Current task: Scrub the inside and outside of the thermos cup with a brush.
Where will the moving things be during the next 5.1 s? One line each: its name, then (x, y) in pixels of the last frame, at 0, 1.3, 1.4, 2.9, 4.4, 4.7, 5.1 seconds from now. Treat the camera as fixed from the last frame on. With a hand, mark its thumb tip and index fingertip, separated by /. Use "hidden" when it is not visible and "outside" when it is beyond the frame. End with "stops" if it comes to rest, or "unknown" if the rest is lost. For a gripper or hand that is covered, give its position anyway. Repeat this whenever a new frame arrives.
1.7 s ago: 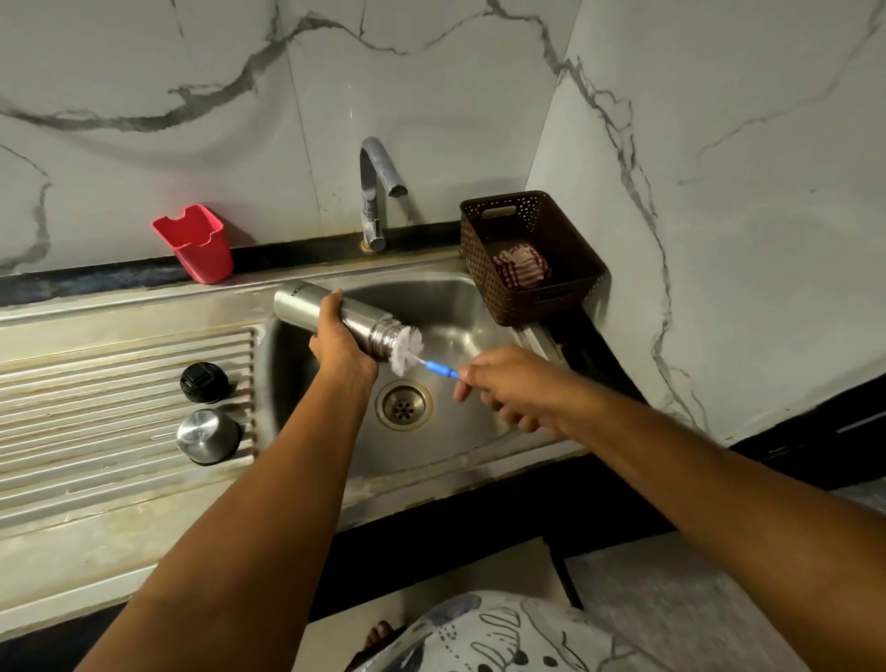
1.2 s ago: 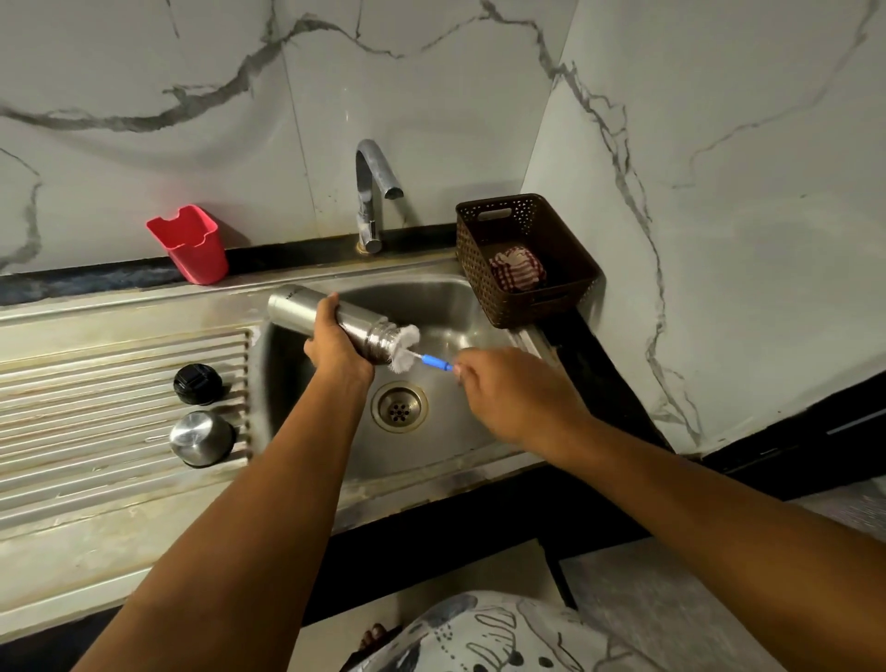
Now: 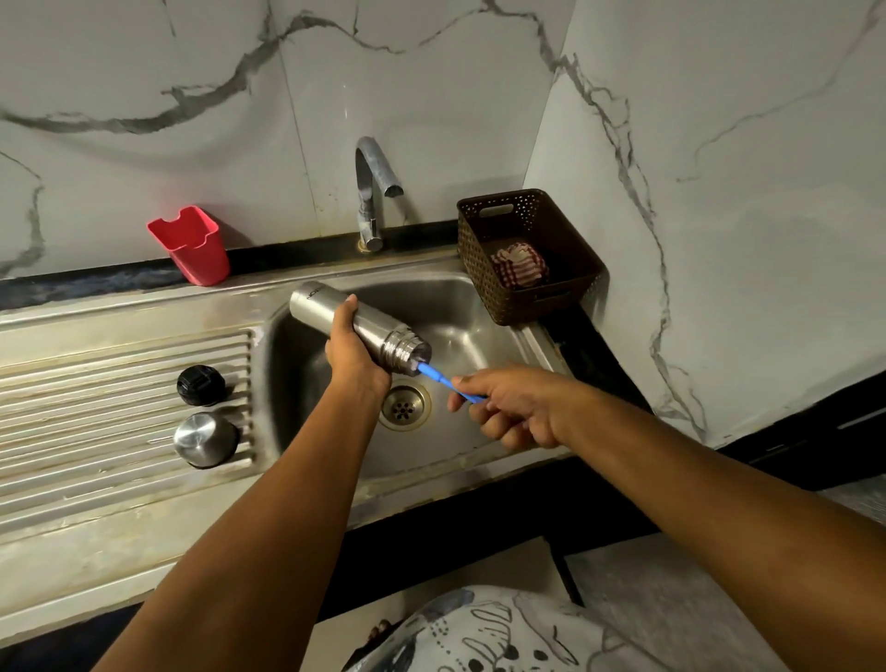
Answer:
stainless steel thermos: (360, 327) (350, 305) (367, 311) (360, 354) (367, 326) (357, 327) (372, 334)
blue and white bottle brush: (422, 367) (427, 357) (430, 354) (435, 362) (416, 345) (416, 352) (433, 355)
left hand: (364, 296)/(364, 322) (356, 276)/(353, 304) (373, 281)/(377, 304) (386, 328)/(377, 353) (351, 307)/(391, 312) (352, 308)/(383, 316) (370, 304)/(359, 331)
right hand: (459, 377)/(455, 400) (480, 373)/(474, 405) (472, 375)/(460, 400) (503, 397)/(499, 392) (442, 367)/(425, 385) (457, 379)/(442, 401) (469, 354)/(476, 362)

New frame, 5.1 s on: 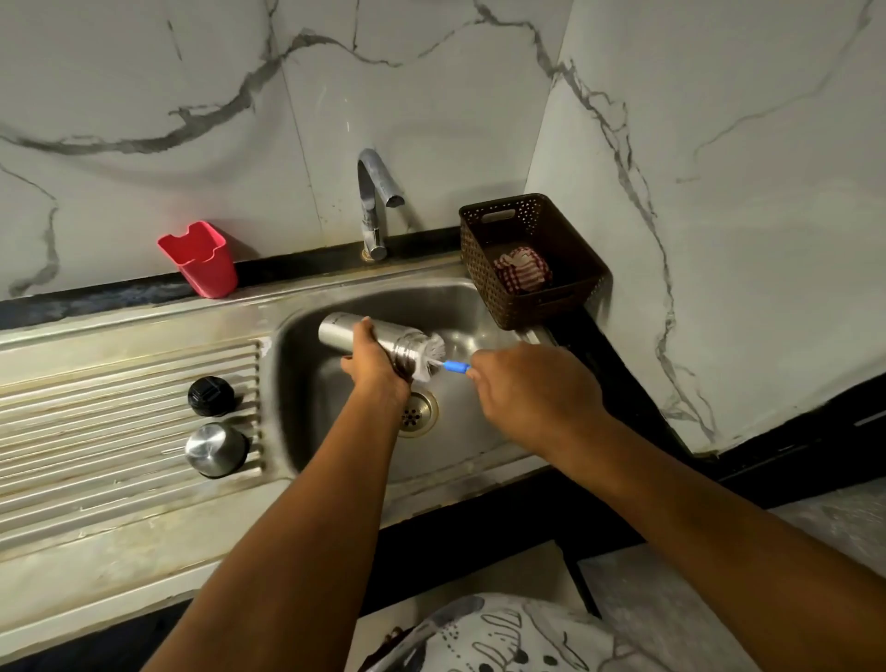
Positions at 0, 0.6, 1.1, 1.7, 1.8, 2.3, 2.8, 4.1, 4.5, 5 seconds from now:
stainless steel thermos: (377, 342) (374, 328) (355, 357) (362, 374) (378, 368) (368, 316) (365, 318) (371, 313) (367, 320) (374, 344)
blue and white bottle brush: (436, 362) (425, 373) (423, 386) (418, 401) (430, 394) (407, 368) (416, 362) (414, 364) (426, 369) (434, 377)
left hand: (374, 313)/(364, 339) (381, 302)/(395, 322) (380, 326)/(372, 352) (376, 341)/(367, 366) (385, 334)/(377, 361) (360, 295)/(392, 305) (365, 294)/(393, 311) (365, 296)/(403, 300) (385, 299)/(368, 329) (389, 320)/(362, 348)
right hand: (472, 361)/(479, 367) (464, 404)/(458, 421) (477, 396)/(460, 383) (468, 408)/(453, 394) (467, 403)/(452, 384) (434, 397)/(418, 415) (448, 391)/(433, 411) (430, 388)/(413, 405) (466, 387)/(466, 384) (479, 393)/(466, 375)

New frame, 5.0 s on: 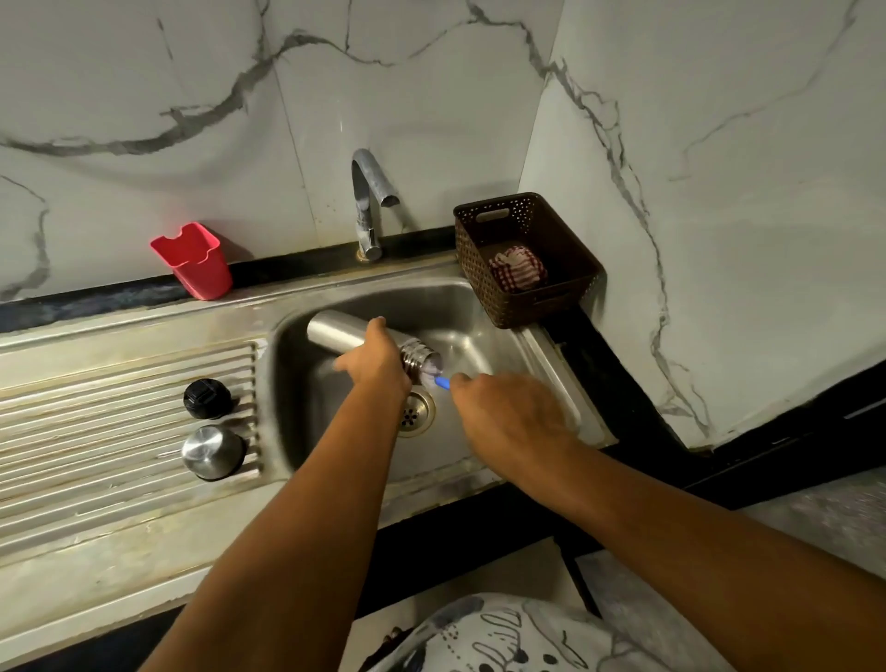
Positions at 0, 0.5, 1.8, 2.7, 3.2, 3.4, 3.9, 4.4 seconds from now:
stainless steel thermos: (371, 344) (368, 308) (359, 329) (358, 325) (390, 321) (383, 346) (373, 348) (404, 354)
blue and white bottle brush: (432, 376) (413, 354) (429, 362) (434, 356) (460, 347) (442, 355) (459, 356) (514, 358)
left hand: (385, 320)/(358, 348) (363, 296)/(401, 303) (364, 306)/(359, 331) (373, 305)/(349, 330) (378, 341)/(369, 281) (397, 374)/(403, 317) (388, 377)/(390, 331) (413, 379)/(417, 341)
right hand: (477, 391)/(463, 373) (431, 374)/(415, 389) (462, 367)/(464, 402) (475, 367)/(479, 362) (495, 367)/(484, 389) (475, 359)/(478, 388) (511, 359)/(519, 372) (572, 367)/(575, 374)

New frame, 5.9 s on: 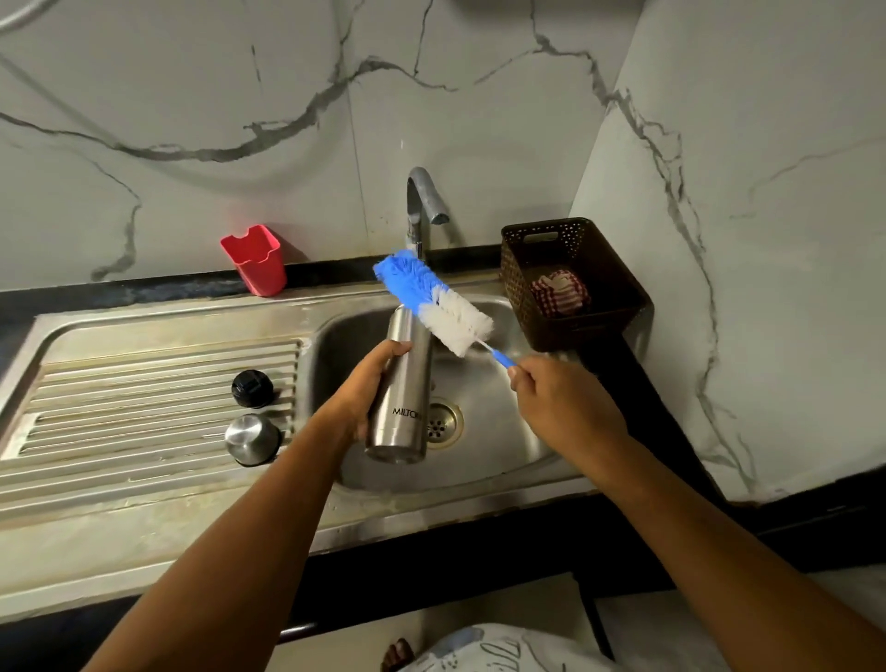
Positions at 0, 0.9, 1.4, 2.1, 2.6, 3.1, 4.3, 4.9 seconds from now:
stainless steel thermos: (403, 384) (395, 380) (400, 389) (402, 385) (424, 385) (419, 353) (424, 370) (427, 373)
blue and white bottle brush: (471, 334) (454, 345) (455, 346) (462, 347) (460, 340) (456, 331) (474, 356) (473, 362)
left hand: (407, 349)/(422, 372) (385, 321)/(409, 355) (380, 318)/(414, 351) (393, 323)/(418, 351) (400, 324)/(427, 349) (404, 299)/(420, 318) (403, 332)/(430, 352) (412, 327)/(432, 349)
right hand: (516, 365)/(518, 385) (496, 376)/(504, 404) (496, 375)/(505, 399) (505, 377)/(512, 402) (497, 372)/(500, 394) (492, 361)/(499, 378) (508, 383)/(517, 398) (512, 391)/(518, 402)

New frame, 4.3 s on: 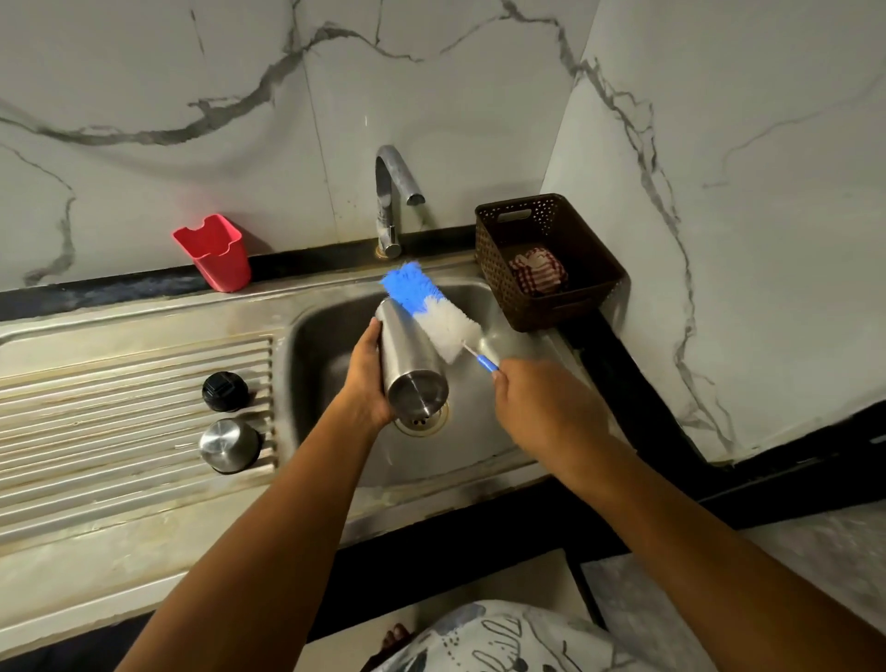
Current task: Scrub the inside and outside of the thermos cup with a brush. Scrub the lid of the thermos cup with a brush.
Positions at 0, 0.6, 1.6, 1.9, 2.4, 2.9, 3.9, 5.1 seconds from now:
stainless steel thermos: (408, 359) (411, 361) (390, 341) (396, 372) (395, 369) (415, 371) (410, 380) (249, 272)
blue and white bottle brush: (461, 341) (462, 348) (470, 396) (451, 358) (447, 363) (447, 335) (484, 302) (412, 329)
left hand: (384, 320)/(413, 340) (394, 315)/(414, 336) (369, 316)/(385, 342) (375, 321)/(410, 332) (368, 326)/(406, 331) (403, 324)/(421, 343) (427, 374)/(405, 339) (280, 289)/(238, 257)
right hand: (498, 366)/(507, 380) (504, 374)/(509, 385) (515, 419)/(527, 447) (501, 389)/(512, 415) (491, 399)/(501, 428) (485, 371)/(490, 394) (530, 330)/(546, 364) (450, 354)/(446, 388)

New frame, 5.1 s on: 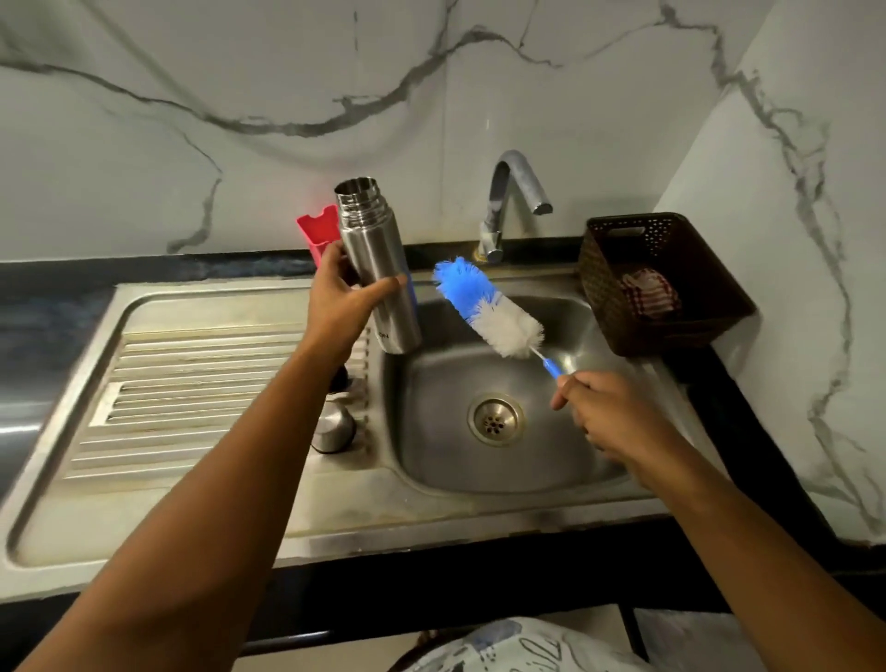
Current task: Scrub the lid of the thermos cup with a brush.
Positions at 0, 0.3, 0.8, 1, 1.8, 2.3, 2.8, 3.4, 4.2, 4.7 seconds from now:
stainless steel thermos: (378, 266) (327, 267) (318, 282) (320, 282) stops
blue and white bottle brush: (525, 341) (507, 345) (492, 344) (492, 349) (550, 371) (607, 402) (592, 369) (578, 390) (583, 377) (580, 359)
black thermos stopper lid: (339, 380) (339, 380) (339, 380) (339, 380) (433, 356) (491, 361) (525, 363) (474, 358) (476, 342) (525, 364)
left hand: (400, 285)/(364, 249) (350, 286)/(314, 251) (346, 306)/(309, 271) (352, 323)/(304, 299) (424, 327)/(437, 344) (502, 350)/(485, 341) (546, 381)/(525, 346) (471, 331)/(486, 344) (500, 351)/(473, 329) (540, 382)/(515, 346)
right hand: (563, 372)/(554, 407) (544, 375)/(537, 408) (532, 374)/(524, 405) (534, 380)/(525, 412) (606, 413)/(600, 440) (660, 438)/(684, 478) (640, 396)/(642, 415) (638, 419)/(650, 450) (639, 411)/(654, 446) (628, 386)/(633, 406)

